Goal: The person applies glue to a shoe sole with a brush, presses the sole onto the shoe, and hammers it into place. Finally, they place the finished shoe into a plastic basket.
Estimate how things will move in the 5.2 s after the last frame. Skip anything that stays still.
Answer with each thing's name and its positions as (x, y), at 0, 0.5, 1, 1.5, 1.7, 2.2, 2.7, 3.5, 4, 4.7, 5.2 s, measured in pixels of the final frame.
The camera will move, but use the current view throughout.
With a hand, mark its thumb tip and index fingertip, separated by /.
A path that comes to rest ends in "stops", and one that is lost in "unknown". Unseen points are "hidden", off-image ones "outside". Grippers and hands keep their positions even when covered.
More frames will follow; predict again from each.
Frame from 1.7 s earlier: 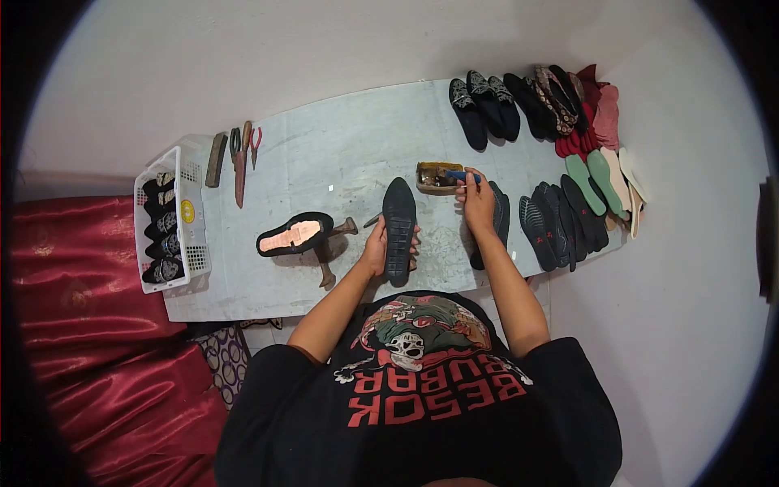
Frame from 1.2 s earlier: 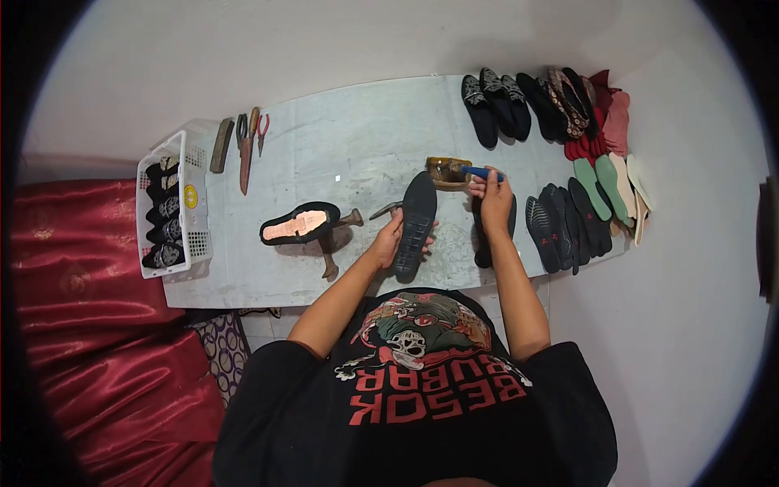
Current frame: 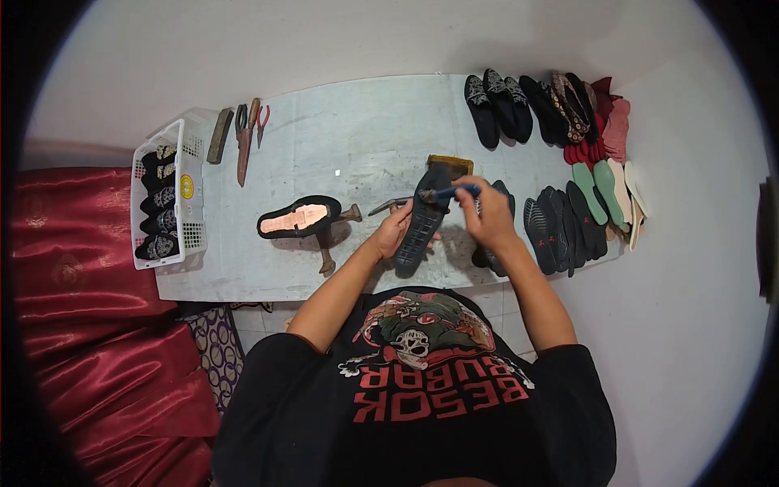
black rubber shoe sole: (424, 219) (425, 218) (431, 222) (425, 226) (418, 230) (392, 227) (413, 209) stops
blue-handled glue brush: (450, 192) (455, 187) (472, 210) (468, 214) (485, 167) (474, 166) (465, 172) (450, 206) (451, 194) (436, 172) (429, 175)
left hand: (409, 199)/(437, 212) (411, 197)/(439, 208) (418, 199)/(446, 217) (409, 200)/(439, 221) (403, 205)/(431, 226) (376, 211)/(406, 219) (396, 190)/(426, 201) (397, 198)/(430, 208) stops
right hand: (459, 195)/(460, 185) (464, 189)/(466, 181) (480, 212)/(483, 200) (474, 217)/(478, 206) (491, 167)/(495, 161) (480, 160)/(483, 158) (482, 167)/(481, 161) (457, 209)/(460, 193) (457, 194)/(459, 182) (440, 176)/(445, 164) (435, 182)/(440, 169)

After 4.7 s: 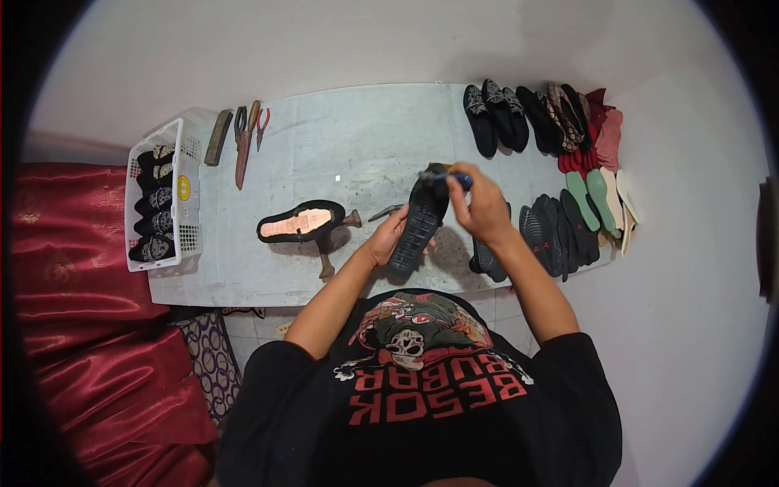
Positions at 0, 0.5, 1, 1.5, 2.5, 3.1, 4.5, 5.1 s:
black rubber shoe sole: (420, 220) (420, 220) (419, 221) (424, 227) (424, 222) (414, 207) (416, 191) (418, 190)
blue-handled glue brush: (446, 179) (439, 182) (438, 199) (440, 201) (467, 193) (459, 187) (455, 205) (459, 195)
left hand: (404, 204)/(434, 220) (403, 202)/(432, 219) (404, 204)/(434, 218) (408, 209)/(438, 226) (408, 203)/(438, 218) (397, 189)/(430, 202) (396, 175)/(429, 171) (397, 176)/(430, 172)
right hand: (449, 183)/(454, 171) (444, 188)/(449, 177) (449, 196)/(453, 184) (454, 199)/(456, 187) (472, 198)/(476, 186) (468, 195)/(473, 182) (462, 209)/(464, 197) (464, 199)/(470, 188)

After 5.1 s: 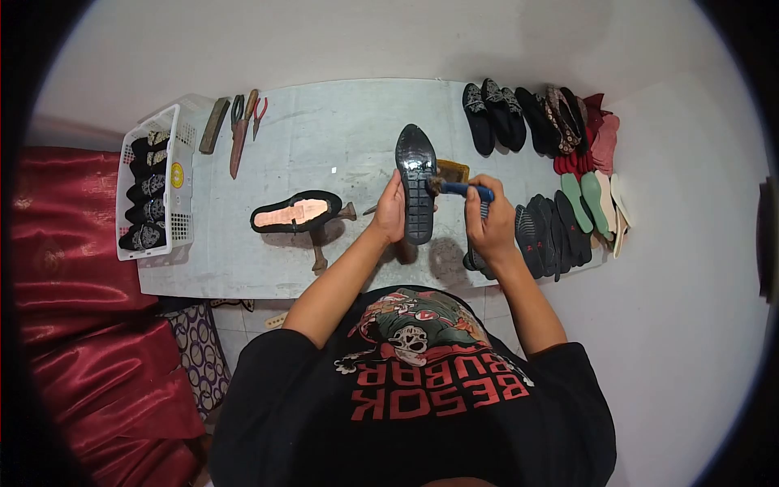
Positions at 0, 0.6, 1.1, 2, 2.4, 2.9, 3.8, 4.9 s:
black rubber shoe sole: (417, 184) (416, 183) (405, 185) (392, 207) (406, 211) (444, 246) (397, 218) (282, 214)
blue-handled glue brush: (461, 189) (460, 207) (434, 230) (462, 183) stops
left hand: (396, 168)/(429, 166) (394, 168)/(425, 163) (387, 172)/(419, 169) (372, 197)/(404, 194) (385, 197)/(415, 197) (443, 244)/(451, 235) (363, 252)/(375, 212) (262, 234)/(253, 192)
right hand: (466, 193)/(472, 182) (469, 212)/(473, 204) (442, 236)/(445, 225) (473, 181)/(474, 180) (492, 191)/(494, 191) (481, 213)/(466, 225) (440, 195)/(433, 193) (319, 218)/(315, 195)

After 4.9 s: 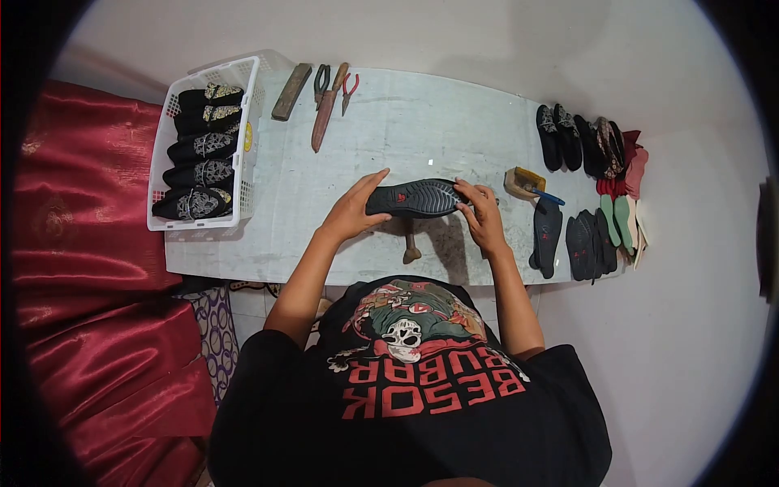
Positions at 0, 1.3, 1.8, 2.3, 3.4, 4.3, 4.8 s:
wooden-handled hammer: (488, 231) (488, 231) (488, 231) (482, 217) (500, 211) (480, 200) (478, 186)
left hand: (387, 216)/(387, 169) (375, 213)/(378, 180) (448, 218)/(456, 190) (451, 214)/(456, 195) (435, 211)/(444, 196) (433, 211)/(422, 169) (432, 215)/(425, 174)
right hand: (456, 208)/(457, 185) (461, 210)/(462, 190) (466, 211)/(465, 193) (474, 236)/(488, 225) (495, 219)/(495, 220) (474, 202)/(480, 198) (471, 191)/(478, 195)

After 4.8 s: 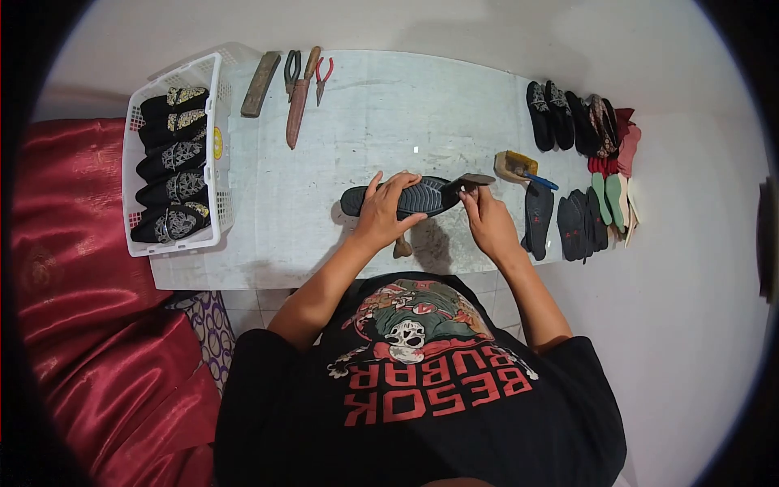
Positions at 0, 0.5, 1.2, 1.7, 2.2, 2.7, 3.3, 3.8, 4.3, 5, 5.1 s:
wooden-handled hammer: (472, 189) (463, 177) (442, 178) (425, 174) (447, 172) (479, 202) (480, 211) (473, 223) (450, 227) (422, 228) (424, 227)
left hand: (423, 219)/(414, 176) (421, 217)/(418, 196) (419, 220)/(414, 204) (418, 216)/(411, 202) (421, 219)/(412, 203) (421, 218)/(413, 204) (417, 220)/(415, 204) (408, 221)/(414, 204) (407, 223)/(413, 203) (401, 226)/(411, 204) (400, 225)/(411, 203)
right hand: (465, 194)/(472, 196) (458, 184)/(471, 191) (434, 183)/(447, 184) (420, 182)/(438, 184) (441, 181)/(457, 188) (472, 205)/(475, 204) (476, 217)/(475, 208) (465, 227)/(463, 217) (441, 233)/(446, 228) (423, 237)/(433, 233) (424, 238)/(435, 235)

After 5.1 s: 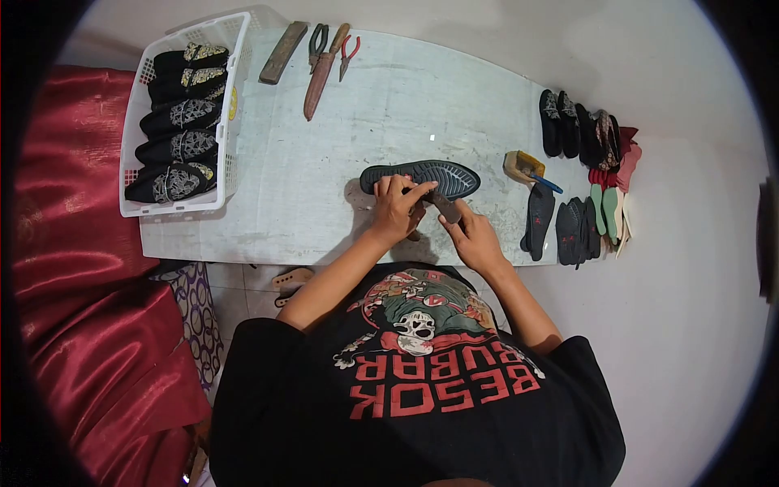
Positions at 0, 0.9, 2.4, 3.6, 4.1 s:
black rubber shoe sole: (420, 179) (417, 175) (421, 173) (432, 180) (436, 182)
wooden-handled hammer: (447, 208) (474, 182) (455, 176) (503, 216) (503, 207)
left hand: (418, 206)/(434, 185) (431, 198)/(435, 186) (418, 202)/(416, 199) (420, 198)/(431, 188) (420, 194)/(430, 189)
right hand: (446, 220)/(455, 219) (472, 186)/(476, 186) (447, 182)/(458, 185) (504, 216)/(484, 215) (496, 209)/(499, 206)

